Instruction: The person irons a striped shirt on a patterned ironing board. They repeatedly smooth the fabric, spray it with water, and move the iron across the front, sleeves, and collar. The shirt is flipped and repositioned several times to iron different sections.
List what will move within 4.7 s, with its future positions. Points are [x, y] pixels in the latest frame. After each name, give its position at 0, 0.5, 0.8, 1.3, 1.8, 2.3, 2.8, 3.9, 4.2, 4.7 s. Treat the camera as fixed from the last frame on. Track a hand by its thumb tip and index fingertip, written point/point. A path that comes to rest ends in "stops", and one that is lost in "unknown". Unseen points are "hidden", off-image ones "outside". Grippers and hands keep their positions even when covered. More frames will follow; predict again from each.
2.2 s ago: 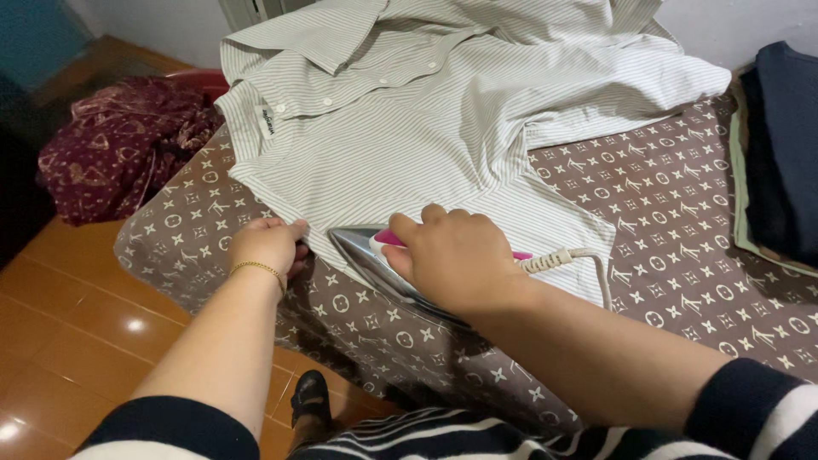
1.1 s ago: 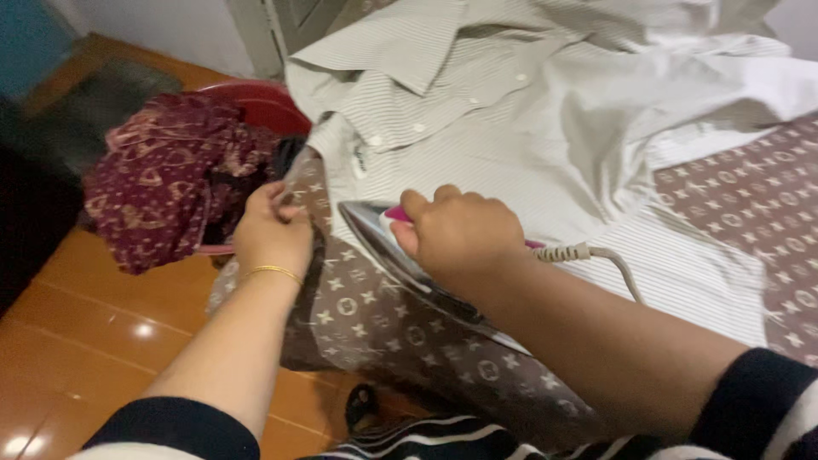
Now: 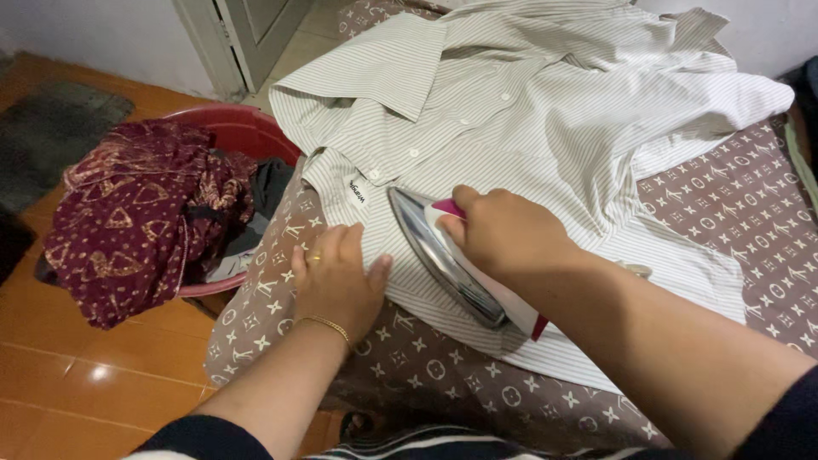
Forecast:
pink and white iron: [467, 259] [460, 229] [522, 241] [479, 188] [541, 202] [526, 160] [565, 212] [541, 173] [568, 175] [566, 188]
left hand: [389, 259]/[356, 226] [379, 252]/[360, 247] [376, 253]/[363, 250] [359, 264]/[352, 262] stops
right hand: [441, 218]/[461, 212] [429, 177]/[449, 171] [497, 194]/[515, 187] [449, 135]/[470, 129] [518, 155]/[538, 152] [503, 110]/[525, 106] [534, 160]/[557, 156] [517, 118]/[543, 118] [550, 119]/[577, 118] [540, 130]/[569, 126]

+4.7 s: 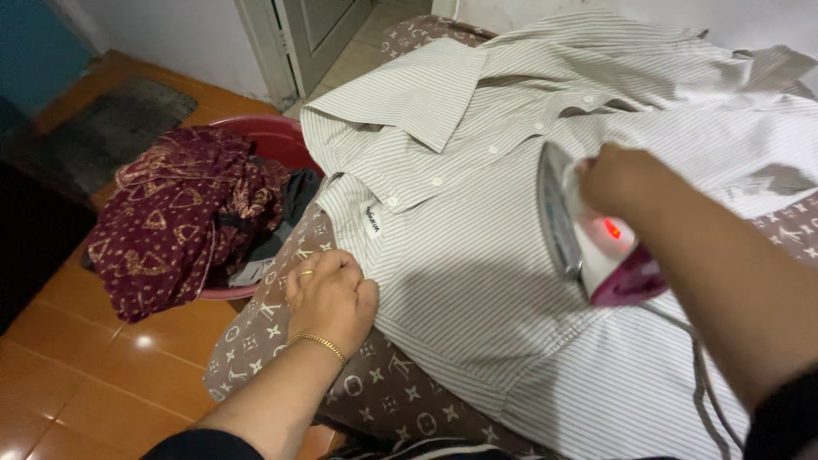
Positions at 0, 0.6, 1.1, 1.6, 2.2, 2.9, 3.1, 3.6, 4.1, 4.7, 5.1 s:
striped button-up shirt: [530, 185] [530, 185] [530, 185] [530, 185] [530, 185] [530, 185] [530, 185] [530, 185] [530, 185] [621, 175] [618, 171]
pink and white iron: [598, 227] [547, 219] [532, 266] [511, 273] [491, 352] [556, 418] [665, 424] outside [794, 391] outside outside
left hand: [366, 285]/[359, 282] [364, 284]/[359, 284] [365, 286]/[359, 284] [373, 291]/[362, 291] [376, 296]/[359, 286] [504, 337]/[469, 274] [595, 402]/[559, 320] outside/[709, 400] [694, 411]/[671, 362] [685, 275]/[683, 270] [685, 286]/[666, 265]
right hand: [576, 165]/[608, 162] [526, 161]/[554, 160] [508, 205]/[535, 201] [486, 217]/[512, 213] [455, 307]/[474, 294] [516, 354]/[533, 339] [649, 364]/[664, 353] [808, 355]/outside [777, 321]/[790, 316] outside outside

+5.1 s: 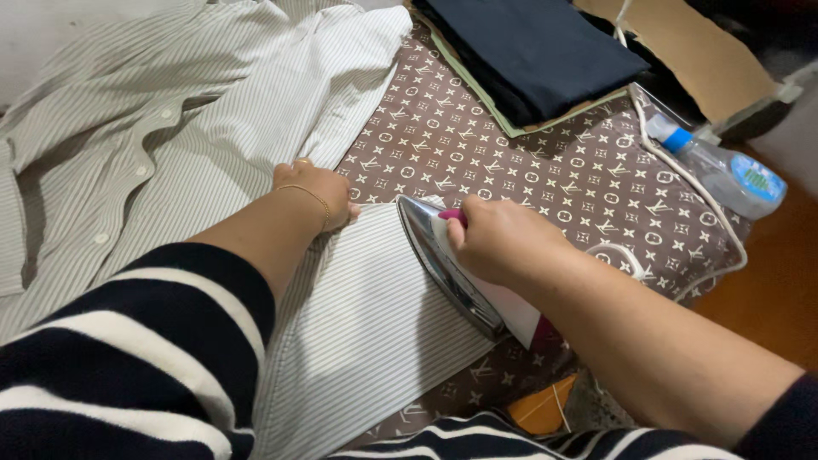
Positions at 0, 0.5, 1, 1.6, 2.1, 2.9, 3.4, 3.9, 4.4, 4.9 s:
striped button-up shirt: [211, 172] [201, 182] [206, 177] [207, 179] [221, 211] stops
pink and white iron: [476, 271] [456, 283] [431, 283] [465, 247] [483, 288] [463, 329] [455, 254] [418, 334] [363, 371] [311, 417]
left hand: [358, 211]/[341, 202] [344, 199]/[336, 199] [340, 204]/[336, 191] [340, 199]/[336, 191] [335, 218]/[320, 189] [352, 433]/[278, 368] [298, 459]/[278, 408] outside/[238, 440] outside outside
right hand: [451, 218]/[472, 223] [426, 237]/[444, 235] [393, 231]/[416, 232] [431, 194]/[452, 192] [443, 275]/[439, 264] [395, 340]/[429, 317] [394, 249]/[425, 235] [347, 341]/[386, 318] [275, 367]/[328, 347] [221, 424]/[286, 396]

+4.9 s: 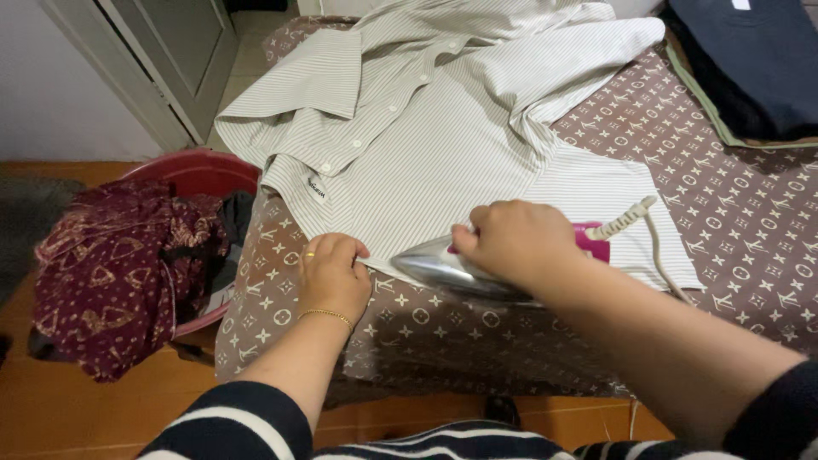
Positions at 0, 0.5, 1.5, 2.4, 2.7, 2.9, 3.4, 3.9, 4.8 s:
striped button-up shirt: [447, 134] [447, 134] [447, 134] [459, 133] [422, 102] [317, 104] [443, 105] [456, 120] [423, 144]
pink and white iron: [501, 262] [613, 227] [643, 272] [797, 230] [797, 230] [797, 230] [797, 230] [797, 230] [770, 233]
left hand: [356, 263]/[361, 255] [356, 269]/[357, 254] [352, 269]/[347, 251] [339, 212]/[335, 192] [142, 59]/[219, 40] outside outside [506, 186]/[479, 204] [501, 216]/[462, 188]
right hand: [461, 225]/[492, 237] [591, 163]/[617, 199] [604, 244]/[625, 263] [591, 281]/[580, 233] [553, 230]/[518, 199] [496, 225]/[457, 206] [669, 140]/[614, 153] [645, 233]/[625, 239] [766, 211]/[765, 186]

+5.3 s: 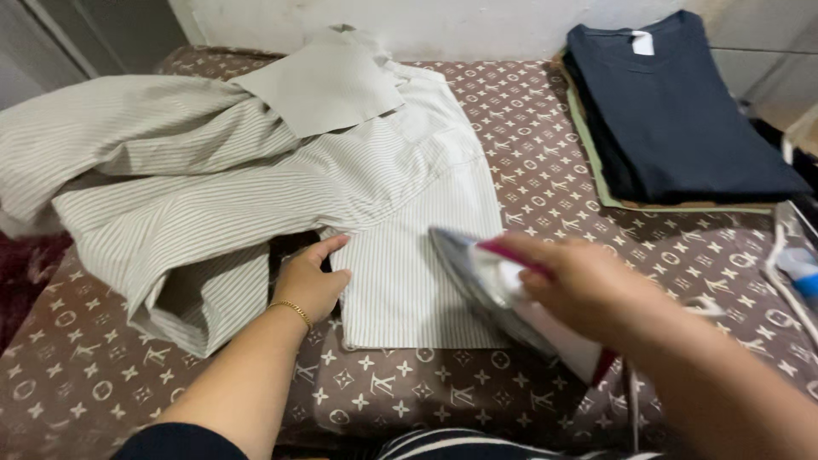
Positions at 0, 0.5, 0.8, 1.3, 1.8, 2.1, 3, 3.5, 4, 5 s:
pink and white iron: [527, 300] [481, 177] [476, 160] [425, 300] [382, 309] [379, 335] [506, 176] [482, 201] [429, 328] [700, 326]
left hand: [349, 274]/[345, 238] [345, 276]/[336, 240] [344, 279]/[334, 242] [351, 280]/[341, 240] [335, 292]/[325, 255] [326, 305]/[324, 269] [378, 311]/[364, 256] [363, 301]/[350, 244] [363, 303]/[347, 245] [497, 366]/[466, 304]
right hand: [525, 275]/[495, 238] [481, 144]/[459, 115] [469, 141]/[453, 102] [411, 270]/[393, 241] [379, 273]/[367, 240] [379, 304]/[366, 262] [499, 143]/[500, 114] [469, 185]/[455, 138] [441, 309]/[420, 256] [771, 244]/[770, 228]

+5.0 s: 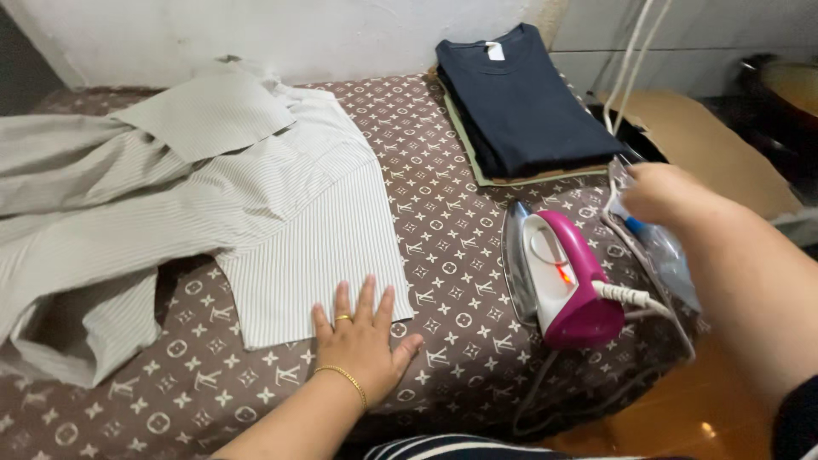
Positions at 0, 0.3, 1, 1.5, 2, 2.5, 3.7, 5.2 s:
pink and white iron: [560, 275] [560, 275] [560, 275] [560, 275] [560, 275] [560, 275] [560, 275] [371, 270]
clear spray bottle with blue cap: [661, 249] [685, 245] [437, 305] [372, 377] [359, 364] [358, 337] [608, 78] [484, 108]
left hand: [414, 335]/[384, 287] [422, 343]/[402, 298] [285, 354]/[228, 304] [287, 369]/[237, 302] [290, 373]/[245, 304] [293, 376]/[247, 306] [384, 345]/[357, 294] [258, 296]/[251, 260]
right hand: [629, 204]/[628, 192] [651, 226]/[669, 208] [438, 225]/[442, 212] [407, 300]/[396, 267] [438, 276]/[447, 259] [419, 271]/[430, 253] [582, 57]/[588, 22] [379, 248]/[388, 212]

